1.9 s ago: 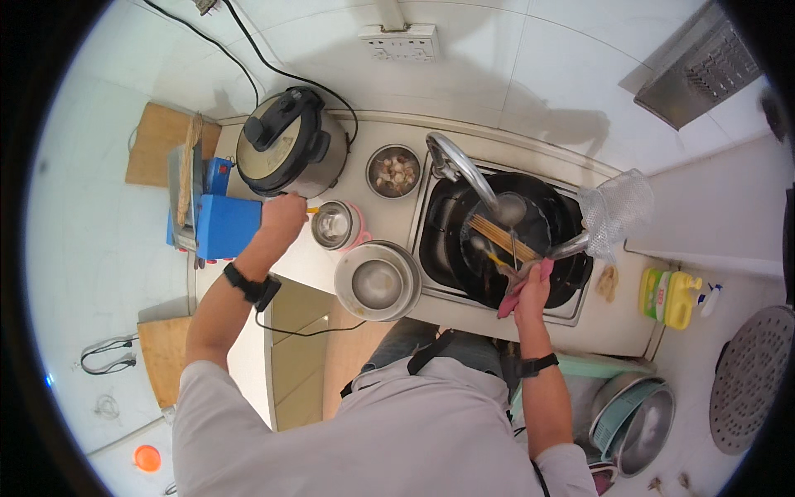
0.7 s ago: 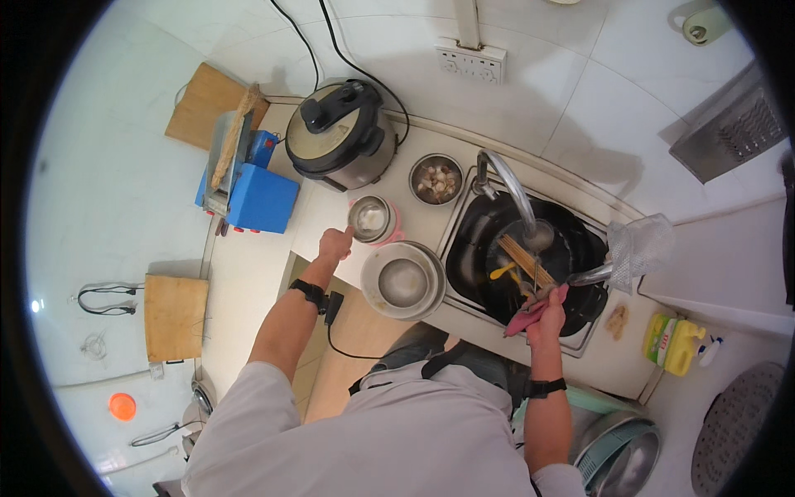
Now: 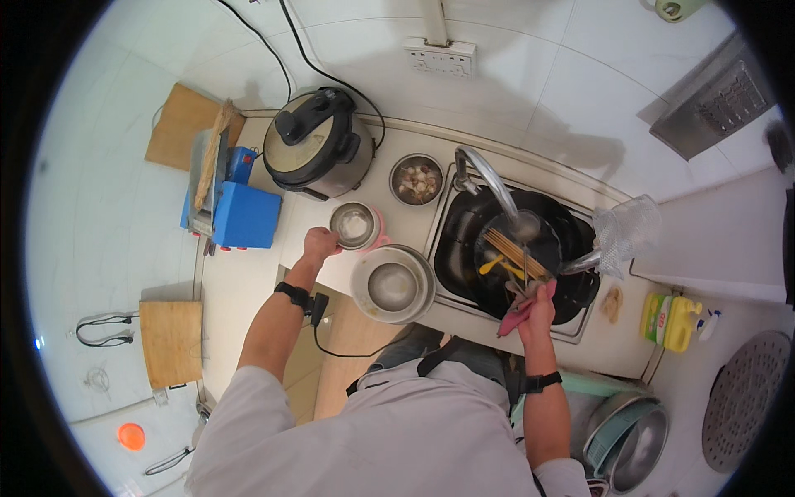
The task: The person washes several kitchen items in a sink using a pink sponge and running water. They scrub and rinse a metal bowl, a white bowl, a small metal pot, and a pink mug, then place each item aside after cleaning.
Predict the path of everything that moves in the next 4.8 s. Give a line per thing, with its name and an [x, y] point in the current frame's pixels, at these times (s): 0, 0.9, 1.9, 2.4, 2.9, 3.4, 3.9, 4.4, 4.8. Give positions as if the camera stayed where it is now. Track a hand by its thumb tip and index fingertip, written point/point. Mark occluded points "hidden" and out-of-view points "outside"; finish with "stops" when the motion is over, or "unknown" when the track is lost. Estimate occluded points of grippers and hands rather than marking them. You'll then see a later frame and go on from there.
pink cleaning cloth: [518, 308] [534, 319] [540, 323] [538, 308] [527, 295] [512, 245] [493, 270] [497, 272] [518, 286]
small steel bowl: [353, 225] [502, 262] [500, 275] [513, 266] [514, 254] [515, 252] [516, 254] [515, 265] [500, 246]
left hand: [335, 234]/[335, 242] [478, 263]/[494, 238] [481, 279]/[487, 254] [493, 271]/[493, 271] [483, 262]/[494, 229] [498, 250]/[490, 233] [494, 243]/[487, 234] [492, 249]/[486, 240] [483, 261]/[478, 240]
right hand: [543, 286]/[533, 286] [561, 300]/[553, 298] [563, 308]/[555, 307] [563, 295]/[552, 294] [552, 280]/[542, 275] [507, 252]/[509, 245] [494, 268]/[492, 264] [504, 277]/[502, 269] [521, 285]/[526, 271]

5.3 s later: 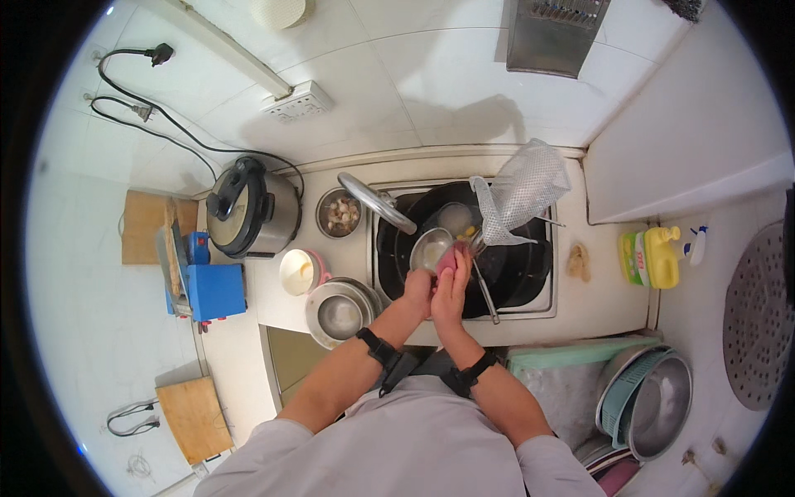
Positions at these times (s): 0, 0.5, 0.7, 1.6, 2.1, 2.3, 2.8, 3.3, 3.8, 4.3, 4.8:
pink cleaning cloth: [448, 261] [457, 260] [462, 258] [467, 257] [465, 257] [462, 264] [461, 273] [432, 252] [477, 289] [461, 265] [442, 251]
small steel bowl: [431, 252] [434, 255] [440, 268] [442, 266] [442, 267] [446, 282] [445, 294] [438, 287] [455, 275] [447, 253] [435, 265]
left hand: [438, 276]/[433, 262] [431, 276]/[425, 252] [430, 283]/[436, 258] [436, 283]/[426, 265] [433, 283]/[426, 270] [433, 293]/[435, 276] [441, 287]/[437, 288] [438, 272]/[435, 272] [444, 274]/[431, 264] [457, 273]/[452, 272] [441, 281]/[440, 279]
right hand: [447, 264]/[454, 250] [454, 260]/[460, 249] [457, 263]/[458, 250] [462, 271]/[464, 248] [464, 276]/[467, 254] [462, 277]/[457, 257] [454, 258]/[441, 269] [452, 254]/[441, 250] [485, 263]/[465, 252] [464, 268]/[463, 252] [439, 262]/[439, 251]

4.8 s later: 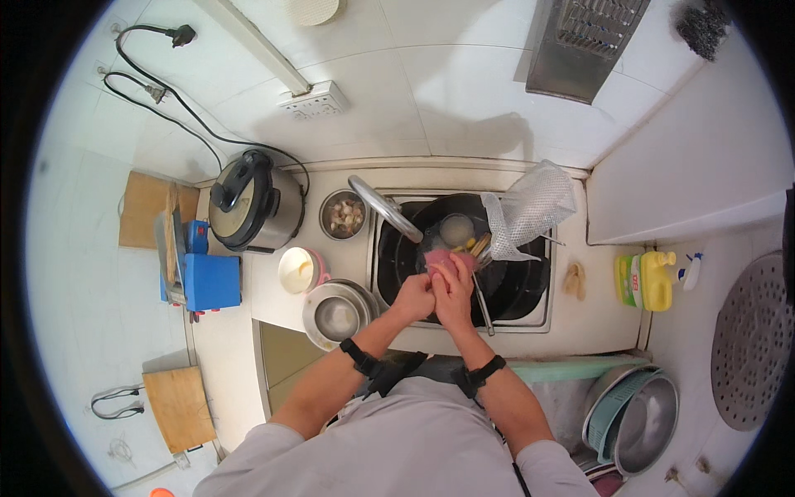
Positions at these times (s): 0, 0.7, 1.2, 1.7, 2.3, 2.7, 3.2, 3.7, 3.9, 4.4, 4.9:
pink cleaning cloth: [443, 261] [466, 261] [469, 272] [454, 279] [440, 290] [433, 282] [458, 277] [463, 274] [453, 284] [495, 280] [506, 297]
small steel bowl: [435, 273] [440, 266] [449, 274] [435, 287] [444, 282] [443, 276] [448, 269] [444, 282] [443, 270] [438, 264] [449, 281]
left hand: [440, 290]/[438, 288] [428, 275]/[430, 275] [422, 262]/[440, 277] [423, 287]/[435, 260] [433, 300]/[439, 259] [430, 294]/[433, 252] [434, 290]/[428, 254] [433, 294]/[428, 273] [437, 289]/[423, 267] [423, 280]/[424, 249] [438, 287]/[436, 269]
right hand: [440, 271]/[440, 260] [468, 252]/[462, 244] [472, 262]/[466, 268] [461, 274]/[459, 260] [445, 286]/[443, 276] [447, 295]/[444, 287] [450, 276]/[477, 267] [450, 278]/[467, 266] [451, 281]/[465, 276] [485, 279]/[497, 273] [499, 293]/[503, 289]

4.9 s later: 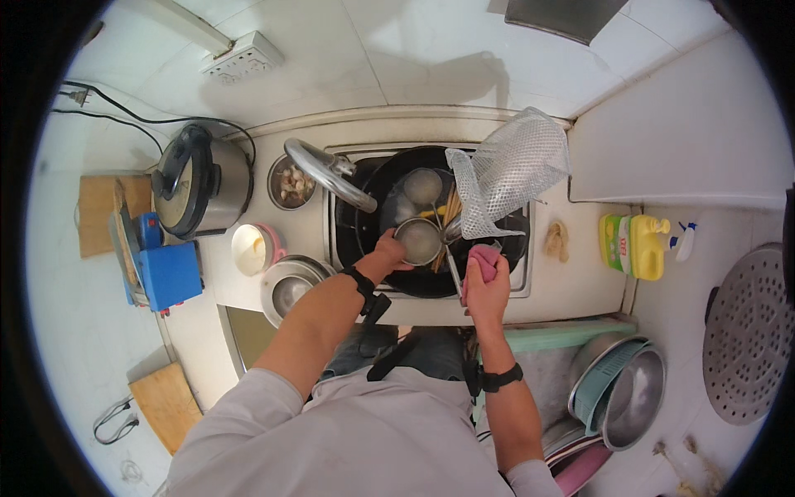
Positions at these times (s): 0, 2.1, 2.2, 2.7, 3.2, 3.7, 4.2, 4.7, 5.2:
pink cleaning cloth: [482, 263] [448, 255] [451, 256] [453, 268] [458, 257] [460, 265] [473, 269] [455, 267] [427, 257]
white bowl: [249, 250] [249, 250] [256, 247] [239, 252] [387, 264] [404, 232] [417, 240] [418, 219] [403, 228]
left hand: [405, 249]/[402, 229] [254, 261]/[250, 273] [259, 260]/[258, 272] [243, 268]/[245, 257] [375, 266]/[361, 246] [394, 251]/[383, 221] [409, 249]/[410, 227] [405, 224]/[395, 197] [401, 231]/[384, 206]
right hand: [473, 260]/[478, 253] [439, 242]/[443, 241] [442, 243]/[446, 243] [446, 251]/[449, 248] [462, 241]/[457, 235] [464, 254]/[462, 244] [475, 258]/[474, 247] [467, 253]/[458, 247] [436, 244]/[437, 234]

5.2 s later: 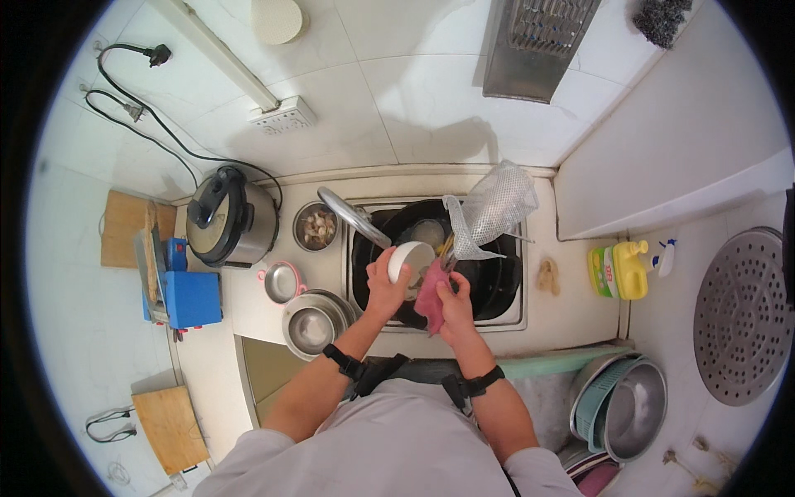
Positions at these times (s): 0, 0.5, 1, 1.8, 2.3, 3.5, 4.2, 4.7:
pink cleaning cloth: [432, 294] [420, 276] [418, 277] [437, 269] stops
white bowl: [411, 265] [421, 277] [428, 279] [423, 265] [427, 277] [423, 274] [424, 279] [424, 262]
left hand: [409, 270]/[395, 250] [400, 262]/[407, 260] [403, 266]/[413, 267] [414, 285]/[401, 252] [415, 289]/[407, 260] [415, 291]/[407, 261] [410, 291]/[416, 260] [412, 287]/[402, 261]
right hand: [440, 282]/[441, 275] [414, 284]/[417, 278] [417, 282]/[416, 273] [434, 272]/[456, 257] [430, 274]/[443, 264] stops

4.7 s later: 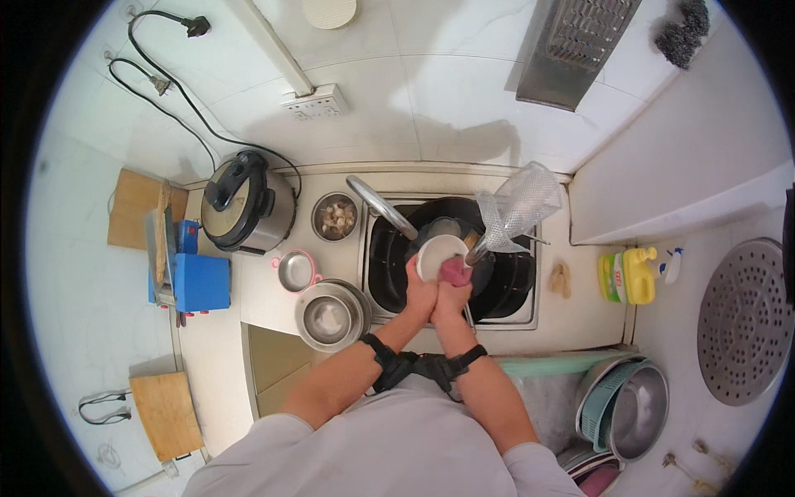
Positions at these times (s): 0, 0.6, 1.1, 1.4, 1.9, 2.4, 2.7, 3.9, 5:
pink cleaning cloth: [455, 271] [450, 267] [445, 275] [438, 266] [435, 262] [458, 269] [447, 270] [439, 285] [434, 262]
white bowl: [441, 258] [433, 283] [423, 268] [419, 262] [417, 267] [426, 280] [425, 280] [419, 272] [419, 288]
left hand: [428, 282]/[419, 256] [421, 294]/[419, 263] [425, 278]/[438, 269] [422, 274]/[438, 265] [421, 279]/[433, 264] [418, 278]/[427, 270] [414, 291]/[428, 264] [412, 291]/[423, 272] [415, 287]/[419, 284]
right hand: [445, 271]/[459, 265] [450, 271]/[458, 257] [458, 270]/[452, 263] [442, 265]/[452, 249] [434, 264]/[449, 257] [448, 283]/[447, 264] [446, 285]/[448, 259] [452, 272]/[452, 261] [445, 260]/[429, 257]

